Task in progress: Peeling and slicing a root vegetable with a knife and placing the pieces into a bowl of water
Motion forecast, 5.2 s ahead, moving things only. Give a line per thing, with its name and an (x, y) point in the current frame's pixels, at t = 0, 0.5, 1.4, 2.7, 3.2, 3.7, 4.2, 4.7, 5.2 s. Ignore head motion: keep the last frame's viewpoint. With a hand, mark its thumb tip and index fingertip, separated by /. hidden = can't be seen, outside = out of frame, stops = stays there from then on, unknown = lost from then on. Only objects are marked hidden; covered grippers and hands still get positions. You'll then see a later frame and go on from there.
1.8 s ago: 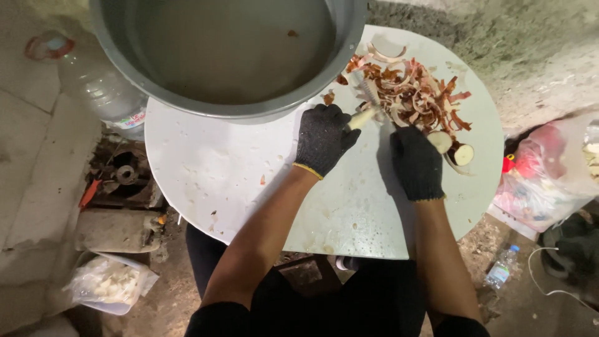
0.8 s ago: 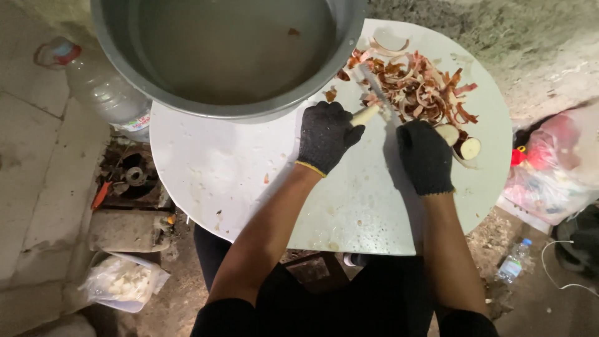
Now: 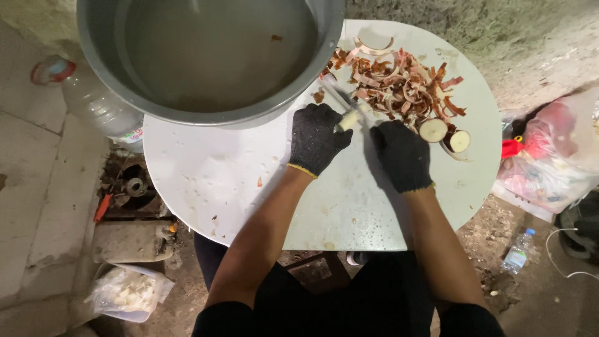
kitchen knife with black handle: (358, 114) (351, 122) (352, 110) (349, 113) (351, 115) (367, 104) (375, 99) (379, 101) (370, 103)
right hand: (370, 129)/(377, 132) (365, 136)/(372, 136) (368, 131)/(378, 133) (363, 134)/(372, 137) (365, 131)/(373, 134) (380, 125)/(388, 130) (387, 121)/(395, 125) (390, 124)/(397, 122) (387, 130)/(390, 126)

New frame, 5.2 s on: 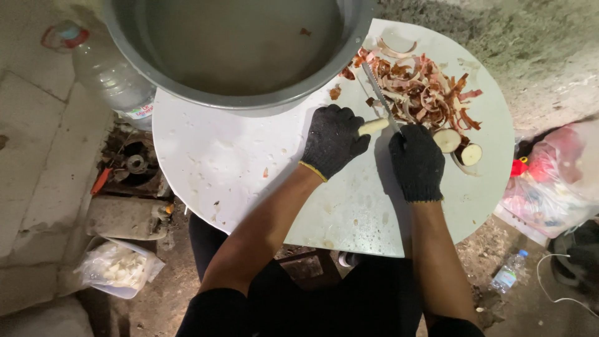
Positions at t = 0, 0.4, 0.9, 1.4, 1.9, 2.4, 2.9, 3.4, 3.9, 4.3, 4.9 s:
kitchen knife with black handle: (386, 107) (362, 118) (369, 112) (378, 108) (370, 116) (364, 118) (386, 107) (366, 117) (364, 117) (383, 106) (378, 101)
long peeled root vegetable piece: (372, 127) (370, 122) (370, 123) (369, 125) (369, 125) (369, 123) (370, 123) (368, 121) (368, 119) stops
left hand: (368, 141)/(360, 129) (370, 139)/(358, 128) (373, 141)/(360, 125) (368, 140)/(359, 127) (363, 140)/(360, 126) (367, 139)/(367, 124) (364, 138)/(361, 124) (363, 133)/(359, 121) stops
right hand: (399, 135)/(403, 132) (374, 144)/(377, 140) (380, 139)/(384, 135) (392, 134)/(395, 132) (380, 139)/(384, 133) (377, 141)/(379, 135) (398, 131)/(403, 125) (380, 142)/(384, 136) (378, 142)/(382, 135) (398, 132)/(401, 126) (395, 118)/(398, 117)

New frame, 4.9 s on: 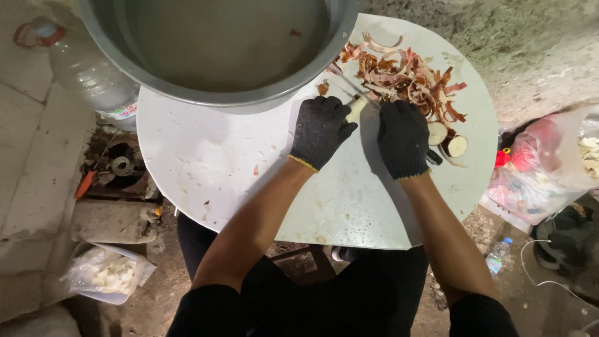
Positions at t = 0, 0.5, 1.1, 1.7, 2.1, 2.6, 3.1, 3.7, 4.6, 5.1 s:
kitchen knife with black handle: (365, 95) (355, 99) (369, 94) (375, 97) (361, 102) (365, 104) (369, 100) (368, 103) (353, 110) (366, 104)
right hand: (382, 112)/(385, 111) (367, 113)/(372, 119) (385, 111)/(388, 113) (391, 116)/(395, 116) (378, 121)/(383, 122) (379, 127)/(384, 124) (384, 123)/(386, 123) (383, 124)/(386, 127) (368, 131)/(373, 132) (379, 128)/(383, 125)

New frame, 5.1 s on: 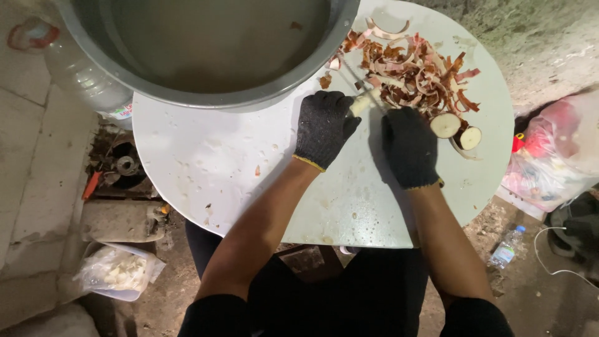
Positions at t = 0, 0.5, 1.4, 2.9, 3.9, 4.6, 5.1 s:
kitchen knife with black handle: (372, 96) (378, 89) (382, 89) (352, 74) stops
long peeled root vegetable piece: (362, 103) (365, 101) (364, 101) (363, 107) hidden hidden (248, 11)
left hand: (356, 120)/(352, 105) (356, 119)/(355, 106) (357, 120)/(350, 106) (362, 115)/(360, 100) (263, 47)/(253, 41) (248, 29)/(258, 23) (262, 30)/outside
right hand: (386, 122)/(390, 118) (396, 116)/(399, 111) (397, 112)/(402, 109) (393, 101)/(401, 94) (262, 34)/(261, 38) (257, 29)/(262, 32) outside/(249, 14)

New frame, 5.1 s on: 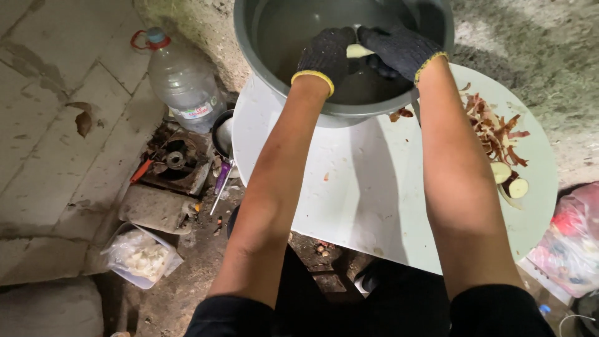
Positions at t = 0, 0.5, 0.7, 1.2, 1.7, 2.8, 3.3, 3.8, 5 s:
long peeled root vegetable piece: (358, 51) (370, 30) (351, 59) (361, 40) (360, 27) (364, 27) (362, 28) (361, 33) hidden
left hand: (360, 66)/(356, 43) (358, 54)/(366, 22) (350, 64)/(348, 52) (365, 52)/(350, 50) (364, 40)/(351, 20) (355, 47)/(349, 34) (353, 45)/(346, 36) (358, 57)/(348, 45) (346, 85)/(337, 74)
right hand: (360, 33)/(364, 52) (390, 3)/(396, 26) (364, 59)/(359, 59) (373, 11)/(375, 29) (384, 6)/(387, 9) (381, 2)/(385, 39) (365, 22)/(376, 16) (356, 32)/(364, 25) (364, 63)/(351, 59)

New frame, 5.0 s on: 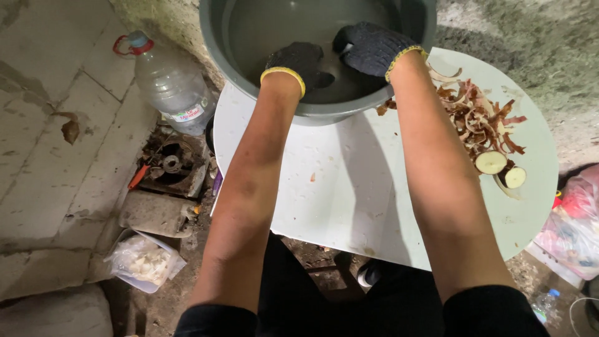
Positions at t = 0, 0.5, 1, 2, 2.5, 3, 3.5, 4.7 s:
long peeled root vegetable piece: hidden (336, 29) (332, 44) (335, 13) (326, 37) (337, 33) (336, 40) (406, 51)
left hand: (328, 78)/(318, 67) (330, 49)/(326, 42) (332, 72)/(324, 58) (337, 32)/(315, 30) (316, 44)/(316, 17) (332, 57)/(319, 54) (319, 61)/(314, 55) (414, 65)/(406, 55)
right hand: (346, 53)/(332, 50) (336, 27)/(349, 23) (343, 15)/(349, 25) outside/(377, 7) (338, 62)/(337, 29) (336, 16)/(345, 10) (334, 44)/(337, 30) (422, 27)/(416, 20)

